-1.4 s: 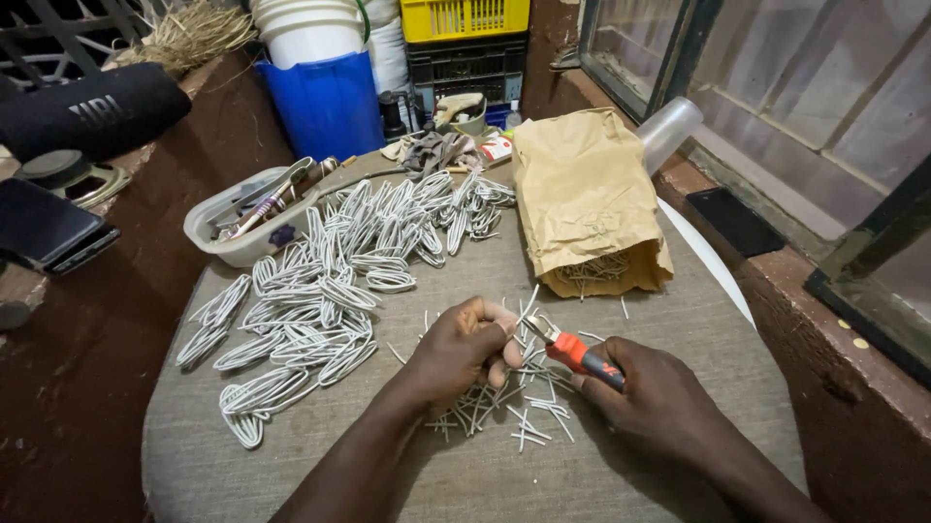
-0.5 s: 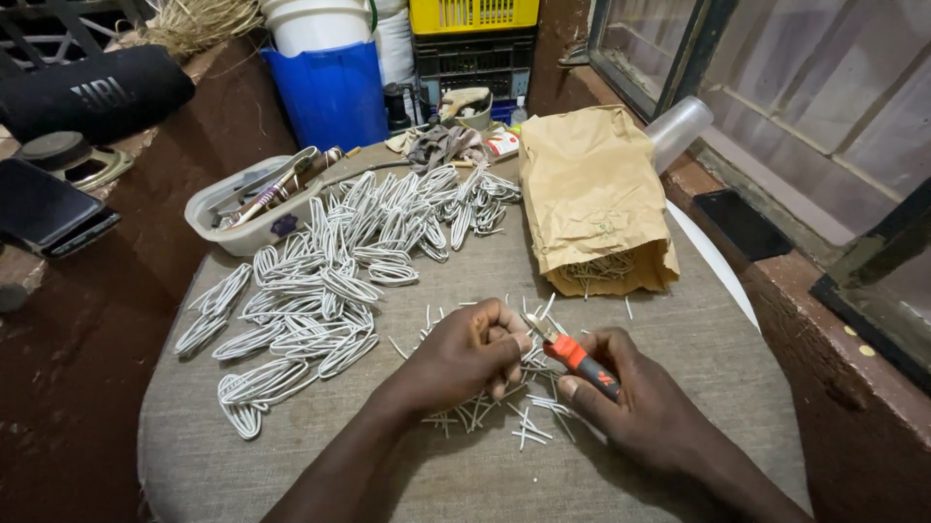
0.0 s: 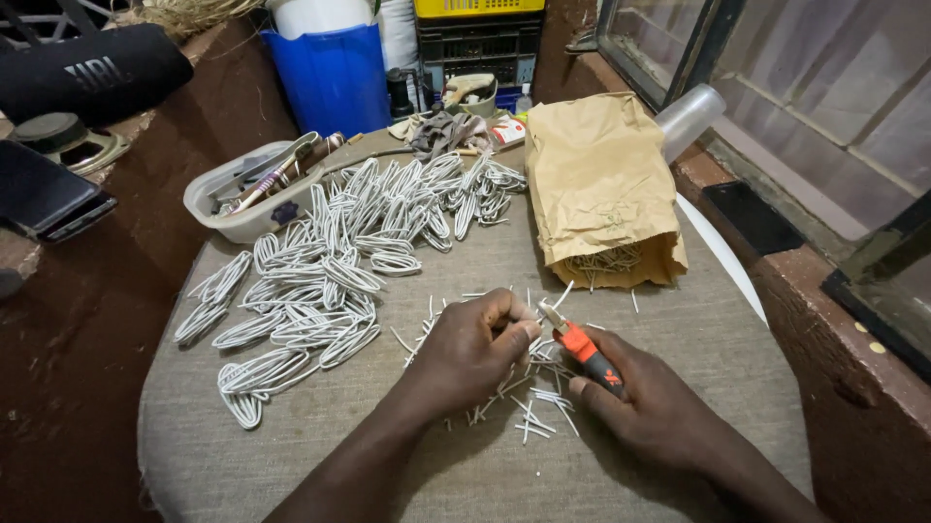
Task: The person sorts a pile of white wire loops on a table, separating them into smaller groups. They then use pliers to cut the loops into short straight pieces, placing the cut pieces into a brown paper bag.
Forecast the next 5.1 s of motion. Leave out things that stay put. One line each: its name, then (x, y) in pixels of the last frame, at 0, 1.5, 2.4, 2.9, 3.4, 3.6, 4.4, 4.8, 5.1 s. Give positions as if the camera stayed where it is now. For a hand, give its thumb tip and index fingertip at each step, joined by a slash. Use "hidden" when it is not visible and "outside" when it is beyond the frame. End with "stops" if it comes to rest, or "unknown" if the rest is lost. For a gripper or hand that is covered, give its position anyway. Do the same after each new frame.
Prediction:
orange-handled pliers: (577, 343) (594, 350) (627, 370) (593, 361) (581, 356) (591, 348) (606, 353) (613, 365) (621, 358)
left hand: (535, 327)/(535, 340) (557, 345)/(546, 361) (521, 343)/(520, 373) (535, 340)/(539, 344) (535, 338)/(539, 339) (547, 328)/(539, 354) (546, 340)/(519, 366) (512, 347)/(507, 384) (523, 345)/(525, 358)
right hand: (575, 385)/(553, 336) (601, 377)/(604, 361) (623, 403)/(621, 378) (595, 396)/(593, 371) (570, 386)/(582, 369) (584, 375)/(594, 360) (579, 377)/(574, 375) (592, 390)/(632, 400) (602, 382)/(615, 380)

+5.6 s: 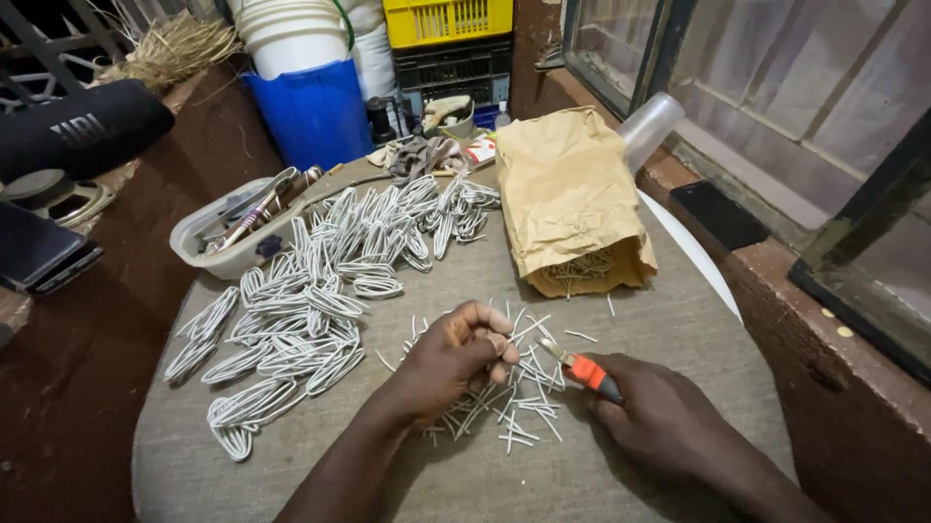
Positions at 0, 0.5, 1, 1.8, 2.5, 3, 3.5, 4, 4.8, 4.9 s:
orange-handled pliers: (585, 370) (562, 364) (562, 366) (580, 364) (598, 362) (590, 386) (580, 372) (571, 368) (582, 357) (591, 365)
short white wire piece: (528, 328) (516, 338) (523, 344) (528, 352) hidden hidden hidden hidden hidden hidden
short white wire piece: hidden hidden hidden hidden hidden (478, 340) (527, 347) (528, 347) (542, 366) hidden
left hand: (501, 343)/(506, 333) (510, 340)/(495, 338) (519, 348)/(495, 340) (521, 358)/(526, 345) (460, 371)/(456, 387) (466, 347)/(470, 348) (514, 362)/(517, 365) (519, 355)/(525, 358) (533, 369)/(546, 367) (520, 359)/(530, 391)
right hand: (586, 399)/(574, 376) (555, 391)/(554, 375) (543, 393)/(545, 382) (560, 390)/(565, 403) (588, 392)/(599, 392) (596, 417)/(626, 426) (577, 400)/(609, 414) (555, 406)/(588, 387) (561, 382)/(567, 398) (574, 391)/(565, 381)

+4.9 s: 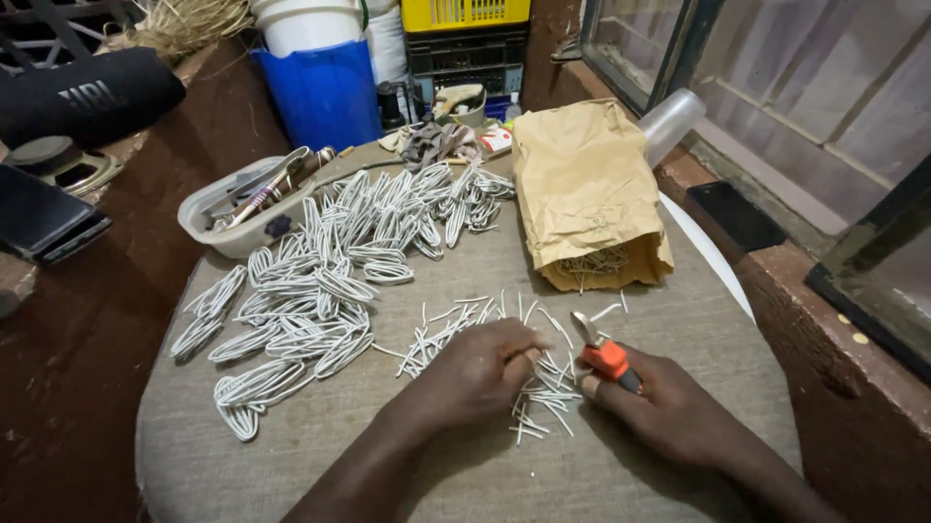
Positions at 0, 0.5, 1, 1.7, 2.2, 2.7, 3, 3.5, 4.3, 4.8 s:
orange-handled pliers: (605, 357) (610, 355) (602, 360) (574, 358) (578, 359) (581, 354) (602, 360) (618, 356) (580, 357) (570, 357)
short white wire piece: hidden hidden (528, 331) (530, 335) (543, 337) (545, 340) hidden hidden hidden hidden
left hand: (537, 347)/(544, 380) (468, 355)/(476, 374) (512, 350)/(507, 347) (515, 349)/(516, 349) (527, 352)/(524, 349) (528, 348)/(529, 351) (535, 360)/(521, 382) (465, 376)/(464, 380) (514, 345)/(518, 350) (514, 344)/(520, 350)
right hand: (587, 382)/(577, 373) (599, 383)/(603, 361) (595, 385)/(624, 403) (576, 386)/(594, 382) (557, 392)/(559, 378) (579, 372)/(583, 375) (587, 381)/(607, 399) (604, 377)/(609, 363) (580, 380)/(586, 396) (573, 383)/(574, 344)

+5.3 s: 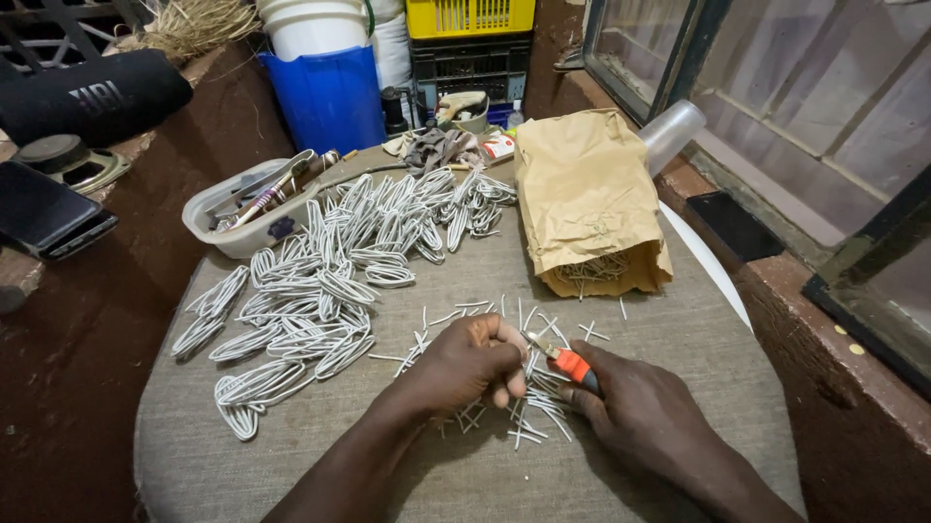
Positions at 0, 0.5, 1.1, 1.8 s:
orange-handled pliers: (570, 363) (579, 365) (597, 362) (606, 366)
short white wire piece: (529, 338) (537, 346) (555, 356) hidden
left hand: (519, 357)/(523, 357) (528, 358)/(533, 360) (539, 362)/(532, 373) (478, 374)/(472, 390)
right hand: (568, 392)/(569, 348) (556, 391)/(553, 397) (575, 380)/(574, 390) (591, 391)/(610, 387)

